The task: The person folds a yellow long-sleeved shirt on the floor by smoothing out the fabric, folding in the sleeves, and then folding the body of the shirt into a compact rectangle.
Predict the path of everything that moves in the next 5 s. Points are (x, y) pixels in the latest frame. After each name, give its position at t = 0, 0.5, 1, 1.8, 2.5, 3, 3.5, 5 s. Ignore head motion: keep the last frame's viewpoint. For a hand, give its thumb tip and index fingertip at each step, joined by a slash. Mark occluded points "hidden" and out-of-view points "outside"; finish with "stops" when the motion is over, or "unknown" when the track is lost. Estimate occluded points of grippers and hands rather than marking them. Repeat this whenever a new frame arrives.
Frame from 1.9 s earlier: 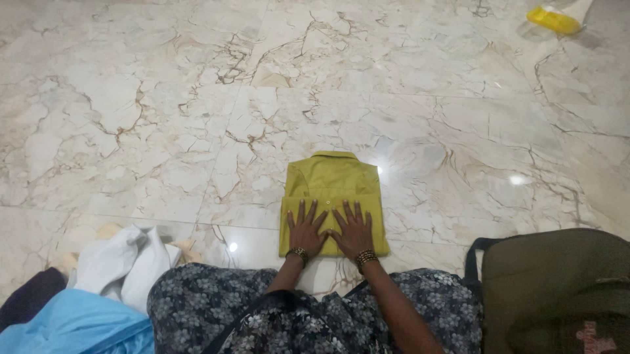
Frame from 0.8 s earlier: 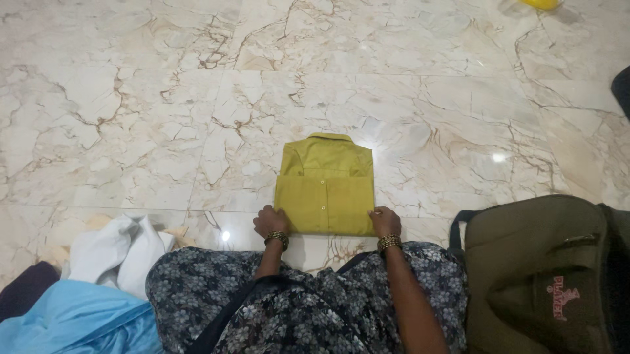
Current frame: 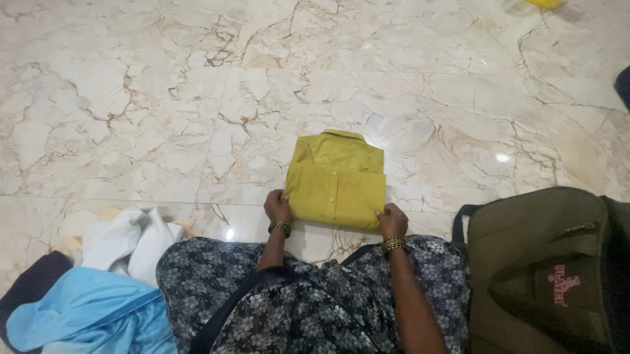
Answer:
yellow button-up shirt: (335, 183) (336, 184) (336, 184) (329, 199) (331, 214) (332, 217) (336, 194) (331, 196)
left hand: (286, 197)/(283, 194) (314, 195)/(308, 178) (328, 202)/(322, 183) (299, 156)/(293, 152) (282, 196)/(285, 193) (290, 206)/(286, 204) (295, 192)/(286, 186) (291, 197)/(274, 191)
right hand: (374, 213)/(382, 211) (362, 210)/(371, 187) (339, 208)/(348, 189) (375, 171)/(385, 158) (384, 219)/(383, 216) (382, 224)/(378, 223) (379, 208)/(380, 196) (369, 206)/(375, 200)

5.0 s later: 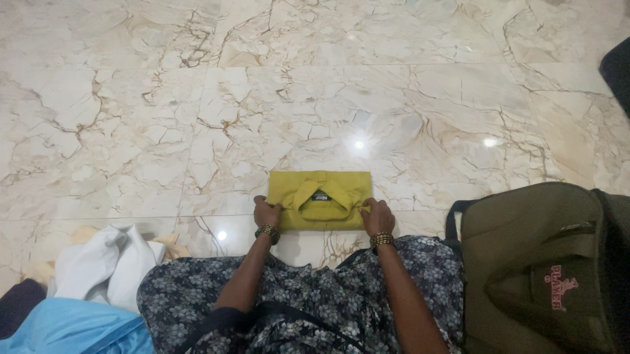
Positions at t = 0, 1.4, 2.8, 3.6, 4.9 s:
left hand: (280, 204)/(262, 198) (321, 217)/(319, 192) (315, 218)/(300, 196) (282, 208)/(255, 198) (282, 212)/(271, 213)
right hand: (360, 210)/(366, 204) (324, 201)/(330, 181) (338, 210)/(349, 192) (383, 200)/(386, 197) (375, 214)/(371, 207)

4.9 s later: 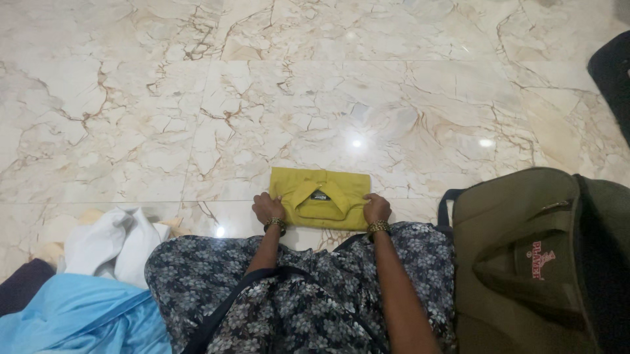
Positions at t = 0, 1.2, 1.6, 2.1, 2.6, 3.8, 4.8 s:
yellow button-up shirt: (320, 199) (322, 199) (323, 201) (324, 186) (326, 198) (324, 203) (324, 203)
left hand: (280, 199)/(269, 200) (283, 200)/(273, 203) (285, 198)/(280, 193) (279, 187)/(280, 182) (305, 190)/(304, 172) (320, 198)/(314, 178) (310, 208)/(297, 185)
right hand: (368, 202)/(364, 195) (360, 203)/(364, 191) (361, 195)/(367, 194) (377, 189)/(375, 185) (357, 189)/(368, 172) (322, 196)/(329, 176) (337, 201)/(351, 181)

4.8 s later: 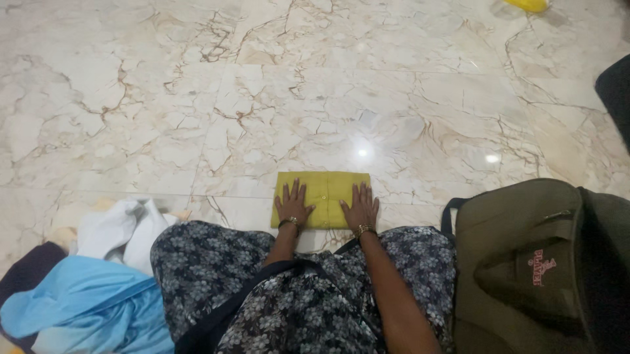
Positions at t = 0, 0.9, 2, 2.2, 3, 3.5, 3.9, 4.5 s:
left hand: (314, 206)/(303, 183) (325, 197)/(311, 185) (330, 205)/(331, 188) (329, 205)/(330, 187) (308, 193)/(302, 176) (328, 202)/(324, 181) (301, 198)/(298, 181) (326, 198)/(322, 178)
right hand: (341, 201)/(356, 183) (339, 207)/(348, 187) (333, 206)/(336, 188) (332, 205)/(335, 187) (349, 195)/(358, 178) (324, 200)/(327, 181) (352, 197)/(355, 182) (337, 199)/(345, 179)

